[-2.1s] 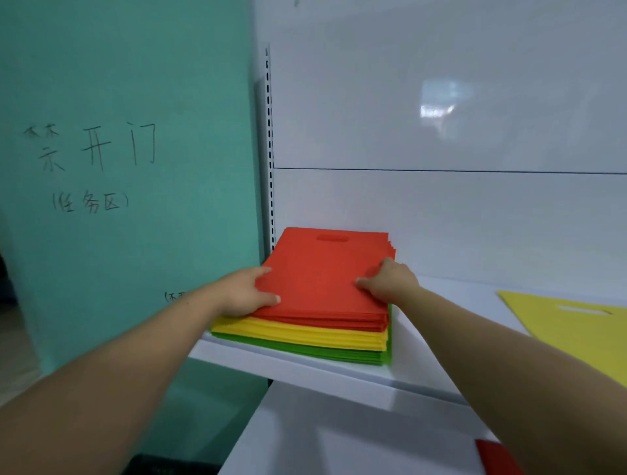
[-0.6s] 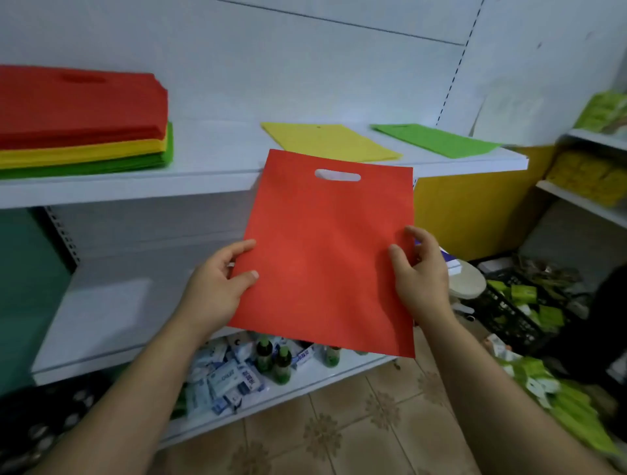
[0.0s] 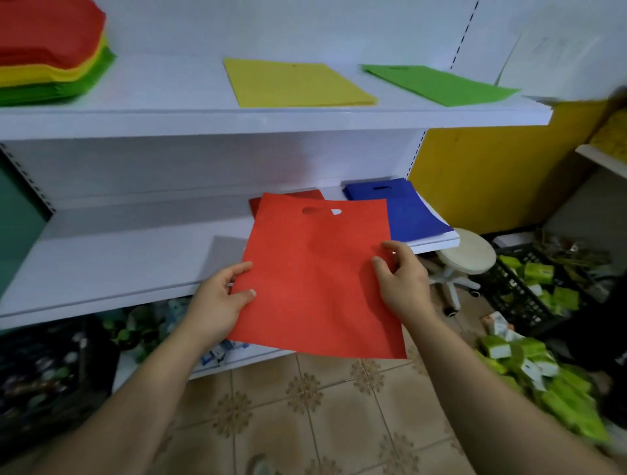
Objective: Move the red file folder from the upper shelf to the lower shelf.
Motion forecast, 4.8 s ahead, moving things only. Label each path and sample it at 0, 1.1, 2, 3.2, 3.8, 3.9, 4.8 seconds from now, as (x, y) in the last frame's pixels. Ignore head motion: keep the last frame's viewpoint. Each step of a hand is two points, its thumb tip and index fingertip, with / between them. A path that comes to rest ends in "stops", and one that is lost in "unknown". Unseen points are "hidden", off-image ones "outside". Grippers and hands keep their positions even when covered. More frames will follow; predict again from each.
red bag-style folder with handle slot: (319, 276) (297, 233) (285, 222) stops
red bag-style folder with handle slot: (41, 29) (41, 29) (41, 29) (41, 29) (19, 48) (23, 49) (55, 12)
left hand: (253, 288)/(254, 259) (271, 239)/(264, 228) (286, 251)/(268, 230) outside outside outside outside
right hand: (376, 257)/(382, 241) (329, 207)/(325, 202) (324, 219)/(329, 209) (31, 25)/(53, 3) (40, 31)/(91, 28) (49, 40)/(91, 35) outside

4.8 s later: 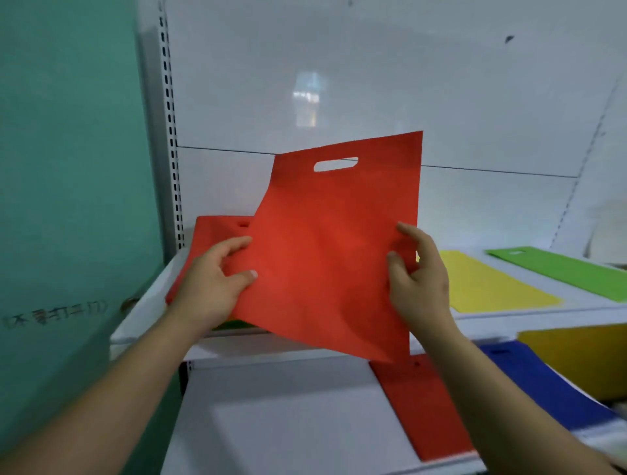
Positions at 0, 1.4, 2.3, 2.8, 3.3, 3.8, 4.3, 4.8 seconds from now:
red bag-style folder with handle slot: (331, 250) outside (450, 404) (413, 388) stops
red bag-style folder with handle slot: (211, 235) (211, 235) (211, 235) (211, 235) (211, 235) (211, 235) (233, 260) (257, 250)
left hand: (255, 271)/(253, 235) outside/(483, 451) (459, 468)/(416, 419) (475, 450)/(433, 424) (474, 453)/(433, 403) (347, 354)/(312, 304) (245, 275)/(216, 261) (250, 288)/(219, 273)
right hand: (394, 254)/(395, 223) outside/(622, 445) (464, 407)/(461, 384) (472, 405)/(467, 391) (478, 401)/(454, 359) (348, 278)/(341, 250) (281, 249)/(300, 233) (307, 237)/(310, 207)

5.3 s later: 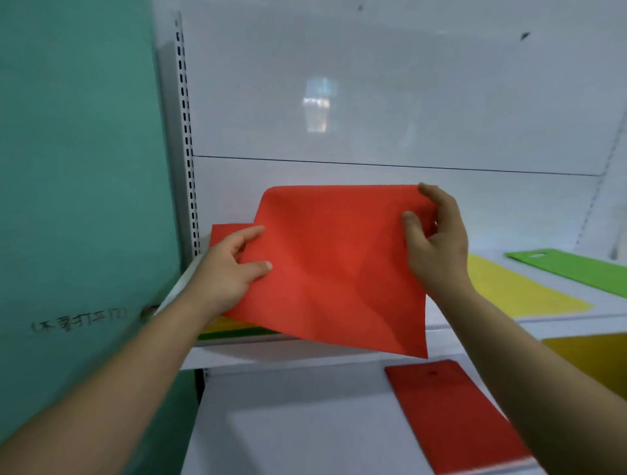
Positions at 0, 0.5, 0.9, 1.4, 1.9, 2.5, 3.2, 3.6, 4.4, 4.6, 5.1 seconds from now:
red bag-style folder with handle slot: (338, 266) (493, 401) outside outside (455, 455) (424, 438) (413, 424) (409, 397) stops
red bag-style folder with handle slot: (223, 233) (223, 233) (223, 233) (223, 233) (223, 233) (223, 233) (223, 233) (223, 233) (223, 233) (223, 233) (232, 264)
left hand: (269, 264)/(265, 226) (449, 422)/(438, 356) outside outside/(509, 459) (467, 464)/(443, 432) outside/(438, 438) outside/(443, 442) (519, 467)/(479, 429) (446, 433)/(388, 364) (364, 374)/(321, 321) (278, 287)/(239, 267)
right hand: (408, 214)/(417, 187) outside outside outside (539, 416)/(524, 396) (488, 417)/(483, 393) (490, 417)/(483, 399) (521, 405)/(508, 383) (444, 329)/(424, 299) (370, 296)/(363, 267) (306, 255)/(321, 247)

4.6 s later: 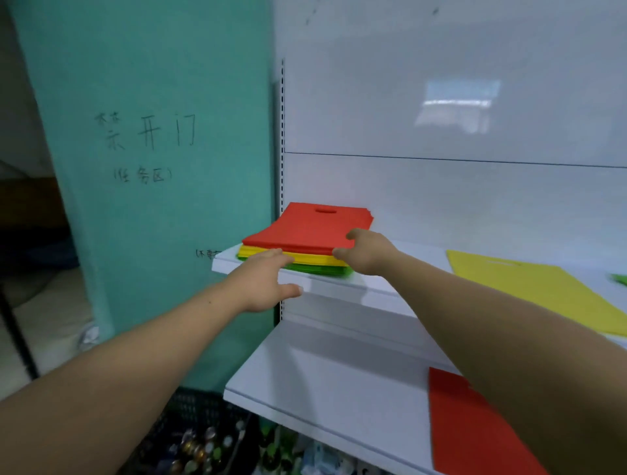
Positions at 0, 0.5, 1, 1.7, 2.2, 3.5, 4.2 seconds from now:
red bag-style folder with handle slot: (312, 228) (317, 228) (321, 231) (369, 221) (494, 327) (495, 470) (474, 448)
left hand: (302, 287)/(293, 254) (295, 239)/(281, 225) (293, 240)/(287, 234) (312, 230)/(318, 213) (409, 296)/(419, 263) (452, 450)/(436, 408) outside/(447, 423)
right hand: (334, 247)/(350, 232) (334, 227)/(356, 226) (350, 235)/(367, 222) (395, 214)/(390, 175) (566, 319)/(609, 297) (555, 445)/(567, 428) (516, 440)/(530, 417)

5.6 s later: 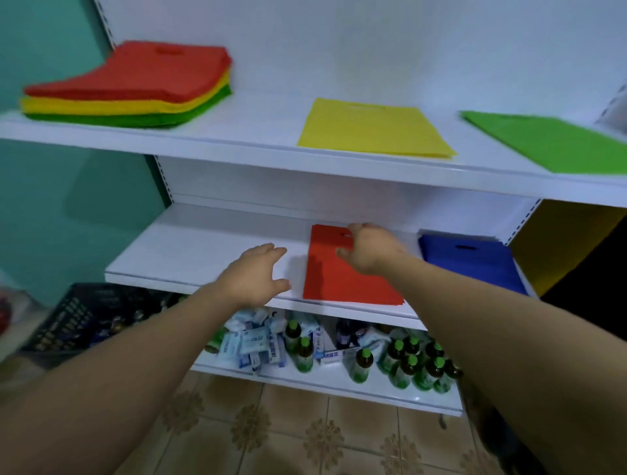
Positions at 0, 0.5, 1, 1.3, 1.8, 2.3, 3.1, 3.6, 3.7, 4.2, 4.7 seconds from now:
red bag-style folder with handle slot: (147, 72) (147, 72) (147, 72) (147, 72) (182, 93) (199, 74) (328, 155) (370, 295) (368, 307) (346, 282) (348, 281)
left hand: (292, 281)/(284, 242) (159, 217)/(153, 167) (104, 124)/(93, 83) (95, 101)/(76, 67) (84, 75)/(91, 93) (95, 88)/(99, 69) (191, 142)/(199, 103) (276, 305)/(281, 267) (279, 312)/(283, 275) (283, 272)/(283, 247) (313, 270)/(307, 253)
right hand: (336, 248)/(351, 226) (203, 162)/(230, 129) (157, 78)/(176, 55) (162, 76)/(184, 65) (182, 79)/(215, 74) (182, 33)/(178, 3) (336, 101)/(368, 65) (415, 292)/(443, 268) (412, 298)/(436, 275) (375, 255)/(386, 241) (376, 253)/(386, 242)

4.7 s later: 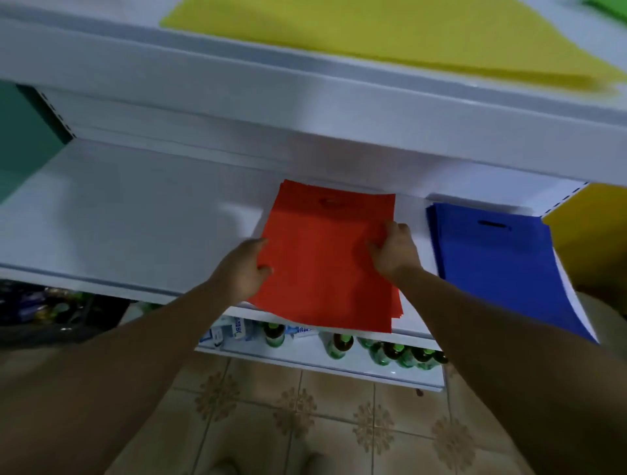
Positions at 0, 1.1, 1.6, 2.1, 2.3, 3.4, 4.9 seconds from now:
red bag-style folder with handle slot: (328, 257) (328, 249) (337, 234) stops
red bag-style folder with handle slot: outside outside outside outside outside outside (283, 19)
left hand: (273, 267)/(266, 237) (307, 308)/(287, 267) (282, 324)/(270, 258) outside unknown
right hand: (368, 240)/(384, 222) (368, 259)/(379, 243) (373, 259)/(402, 230) (60, 256)/(219, 124) unknown

